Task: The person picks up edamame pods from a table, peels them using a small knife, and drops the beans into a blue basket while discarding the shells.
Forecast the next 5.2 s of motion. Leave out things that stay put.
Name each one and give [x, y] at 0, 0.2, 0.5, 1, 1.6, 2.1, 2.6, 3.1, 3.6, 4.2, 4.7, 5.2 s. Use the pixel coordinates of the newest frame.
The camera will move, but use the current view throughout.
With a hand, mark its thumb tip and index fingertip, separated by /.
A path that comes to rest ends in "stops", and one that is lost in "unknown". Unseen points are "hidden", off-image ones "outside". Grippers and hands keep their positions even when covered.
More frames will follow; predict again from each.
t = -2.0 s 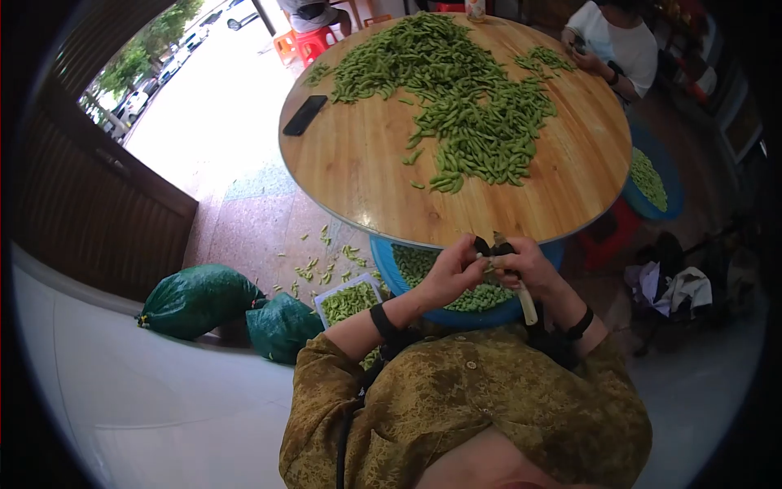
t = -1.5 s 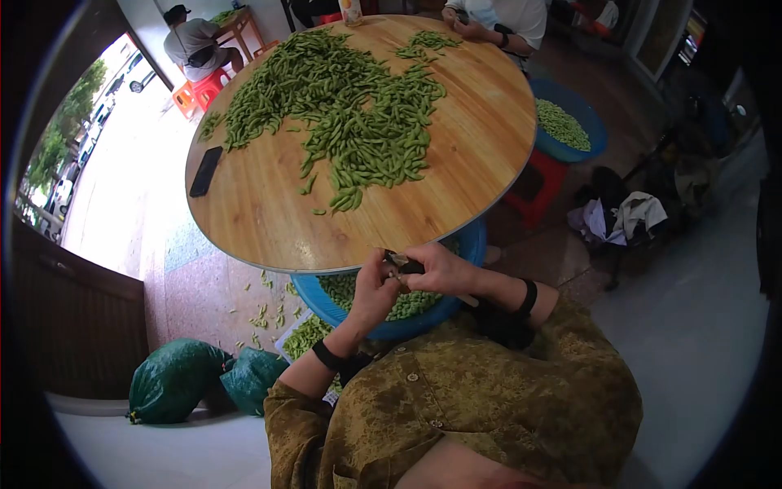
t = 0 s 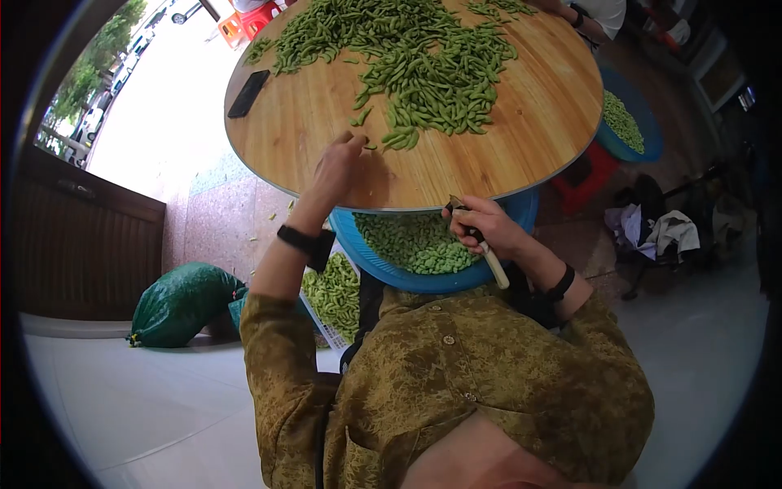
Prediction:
small knife with cream handle: [483, 247] [489, 246] [486, 245] [474, 243] [477, 242] [472, 220] [481, 234] [456, 220] [459, 223] [483, 240] [472, 235] [471, 236]
short green edamame pod: [370, 148] [373, 146] [362, 148] [432, 194] [436, 195] [443, 208] [445, 210] [438, 224] [330, 243] hidden hidden hidden
green edamame pod: [357, 123] [357, 123] [357, 123] [357, 123] [357, 123] [357, 123] [357, 123] [357, 123] [357, 123] [355, 124] [433, 184] [434, 187]
left hand: [362, 153]/[362, 145] [377, 149]/[370, 143] [360, 151]/[352, 146] [426, 196]/[426, 201] [429, 198]/[430, 193] [433, 203]/[436, 201] [437, 209]/[438, 207] [435, 232]/[436, 232] [330, 253]/[326, 250] [354, 135]/[352, 129] [427, 188]/[427, 191] [427, 193]/[430, 189]
right hand: [457, 214]/[447, 216] [464, 215]/[454, 216] [461, 211]/[449, 211] [449, 211]/[429, 188] [454, 211]/[432, 186] [456, 219]/[434, 196] [452, 219]/[441, 211] [441, 232]/[443, 223] [444, 239]/[448, 231] [457, 213]/[441, 205] [452, 203]/[431, 187] [451, 206]/[433, 187]

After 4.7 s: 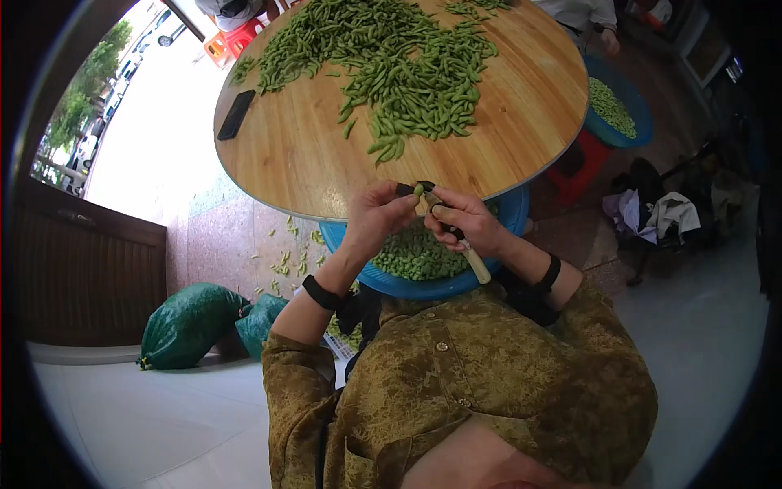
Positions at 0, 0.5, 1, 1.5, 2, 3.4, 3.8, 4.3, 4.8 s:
small knife with cream handle: [461, 240] [460, 241] [458, 225] [459, 219] [442, 235] [468, 245] [471, 247] [476, 246] [485, 250]
green edamame pod: [418, 192] [418, 195] [429, 213] [437, 225] [430, 246] hidden hidden hidden hidden
green edamame pod: [349, 127] [349, 127] [349, 127] [349, 127] [349, 127] [425, 195] [426, 194] [427, 203] [431, 212]
left hand: [412, 197]/[412, 199] [413, 201]/[415, 197] [424, 207]/[426, 212] [431, 220]/[421, 224] [430, 239]/[430, 245] [414, 198]/[416, 205] [416, 199]/[420, 198] [412, 201]/[423, 197] [428, 222]/[414, 215]
right hand: [437, 210]/[417, 195] [437, 212]/[417, 195] [449, 229]/[441, 215] [445, 229]/[447, 221] [442, 247]/[446, 230] [442, 214]/[419, 197] [446, 214]/[421, 197] [448, 217]/[425, 206] [453, 216]/[435, 215]

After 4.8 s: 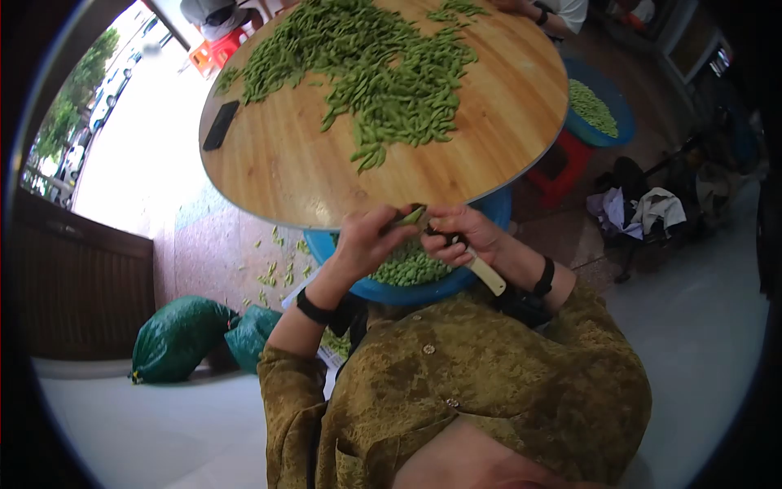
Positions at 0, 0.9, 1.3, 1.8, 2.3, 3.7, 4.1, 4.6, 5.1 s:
small knife with cream handle: [468, 252] [462, 261] [439, 234] [443, 238] [469, 262] [452, 247] stops
green edamame pod: [413, 216] [409, 213] [413, 226] [421, 230] [418, 231] hidden hidden hidden hidden
left hand: [410, 226]/[396, 220] [402, 211]/[412, 207] [418, 219]/[424, 227] [418, 226]/[430, 223] [419, 241]/[414, 230] [395, 209]/[401, 208] [397, 212]/[401, 207] [397, 214]/[408, 207] [398, 210]/[398, 220]
right hand: [435, 220]/[417, 219] [428, 232]/[426, 236] [432, 240]/[418, 226] [439, 242]/[427, 235] [439, 238]/[416, 223] [425, 215]/[404, 208] [423, 218]/[403, 211] [434, 214]/[414, 212] [429, 214]/[420, 216]

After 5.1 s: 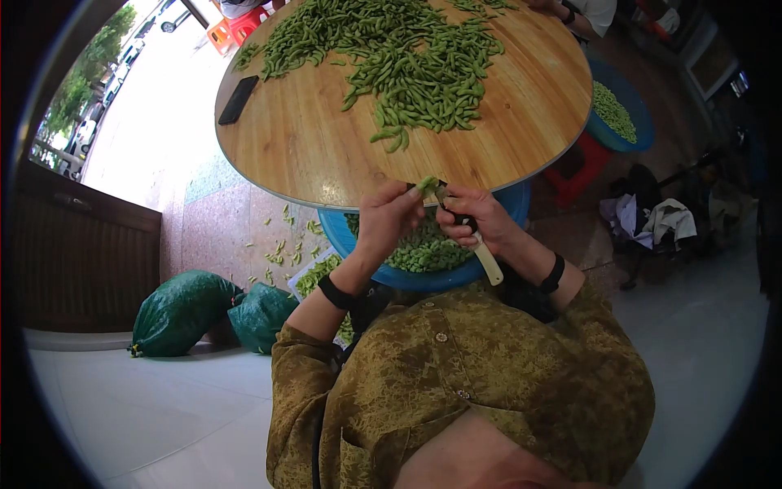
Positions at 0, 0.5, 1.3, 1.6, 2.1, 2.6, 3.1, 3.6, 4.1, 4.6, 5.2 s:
small knife with cream handle: [475, 236] [452, 209] [454, 230] [457, 221] [469, 238] [470, 237] [471, 243] [474, 238] [476, 237] [473, 236] [449, 213]
green edamame pod: [428, 186] [437, 208] [289, 219] hidden hidden hidden hidden hidden hidden hidden hidden
green edamame pod: hidden hidden hidden [378, 130] [385, 155] [420, 197] [423, 191] [427, 190] [433, 188] [432, 191] [432, 209]
left hand: [419, 194]/[418, 204] [432, 219]/[432, 217] [322, 241]/[320, 233] [380, 138]/[376, 135] [379, 161]/[373, 160] [417, 206]/[426, 206] [413, 200]/[420, 206] [416, 200]/[422, 199] [428, 201]/[421, 198] [422, 194]/[423, 207] [431, 219]/[436, 224]
right hand: [451, 200]/[441, 202] [439, 214]/[449, 198] [454, 242]/[457, 226] [448, 232]/[451, 217] [444, 210]/[435, 213] [446, 202]/[422, 187] [446, 209]/[428, 209] [449, 203]/[426, 194] [453, 196]/[430, 187] [450, 206]/[439, 202] [441, 217]/[443, 199]

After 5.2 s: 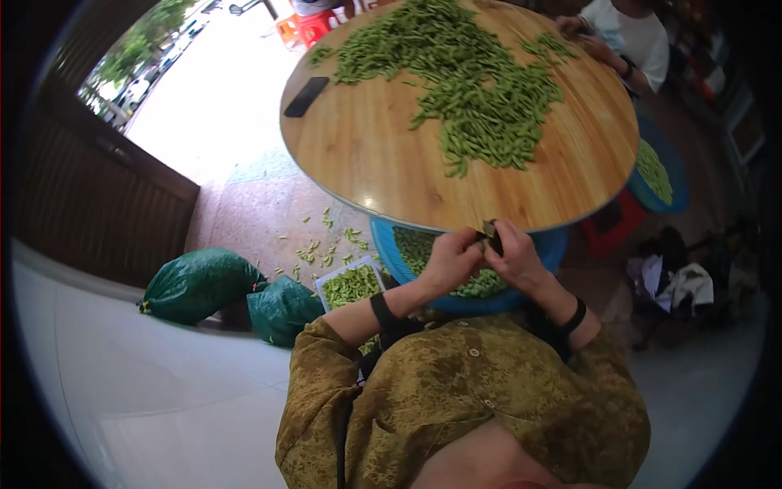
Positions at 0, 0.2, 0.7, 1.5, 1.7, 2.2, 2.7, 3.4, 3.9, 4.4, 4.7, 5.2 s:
small knife with cream handle: [496, 243] [497, 246] [493, 249] [496, 255] [519, 271] [512, 264] [513, 265] [519, 262] [515, 223] [518, 250] [518, 259] [525, 259]
green edamame pod: hidden hidden hidden hidden [451, 167] [482, 211] [484, 211] [489, 213] [489, 224] [485, 234] [489, 234] [492, 240]
left hand: [479, 246]/[483, 252] [478, 250]/[481, 255] [474, 256]/[475, 259] [456, 177]/[452, 171] [452, 171]/[444, 165] [474, 215]/[478, 210] [478, 216]/[480, 210] [476, 213]/[480, 223] [483, 224]/[479, 233] [481, 225]/[486, 242] [495, 241]/[485, 239] [490, 234]/[491, 245]
right hand: [488, 246]/[493, 229] [490, 253]/[496, 239] [487, 254]/[493, 241] [484, 266]/[491, 252] [497, 247]/[495, 248] [498, 227]/[481, 218] [499, 228]/[483, 215] [506, 223]/[492, 220] [500, 219]/[502, 214] [496, 234]/[494, 236] [495, 234]/[496, 240] [504, 239]/[500, 241]

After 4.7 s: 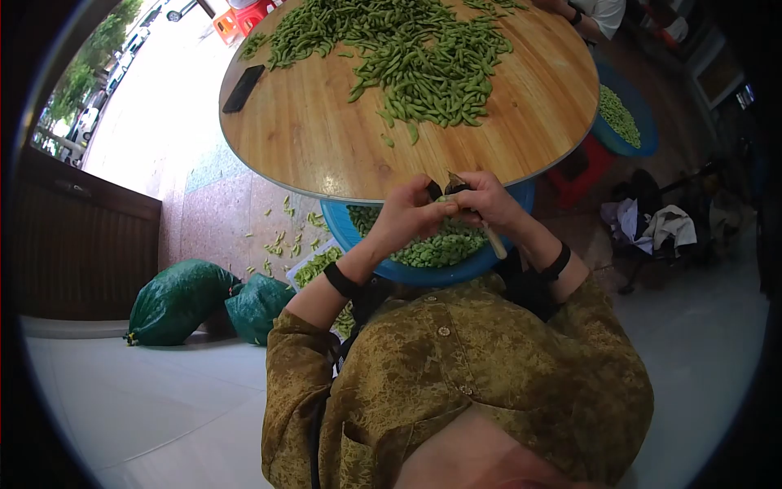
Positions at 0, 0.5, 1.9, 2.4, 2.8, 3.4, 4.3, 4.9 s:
small knife with cream handle: [480, 221] [488, 221] [477, 229] [475, 236] [475, 240] [476, 242] [457, 242] [480, 235]
green edamame pod: [445, 199] [448, 205] [444, 202] [438, 212] [437, 223] [442, 220] [427, 240] [444, 216]
left hand: [451, 205]/[441, 205] [444, 199]/[448, 211] [434, 209]/[438, 199] [423, 209]/[424, 212] [428, 222]/[430, 224] [431, 220]/[429, 222] [417, 205]/[435, 217] [439, 226]/[440, 226]
right hand: [451, 198]/[453, 204] [461, 202]/[457, 205] [453, 197]/[452, 203] [447, 202]/[444, 210] [443, 215]/[443, 218] [447, 217]/[445, 219] [440, 256]/[437, 235] [446, 215]/[453, 220]

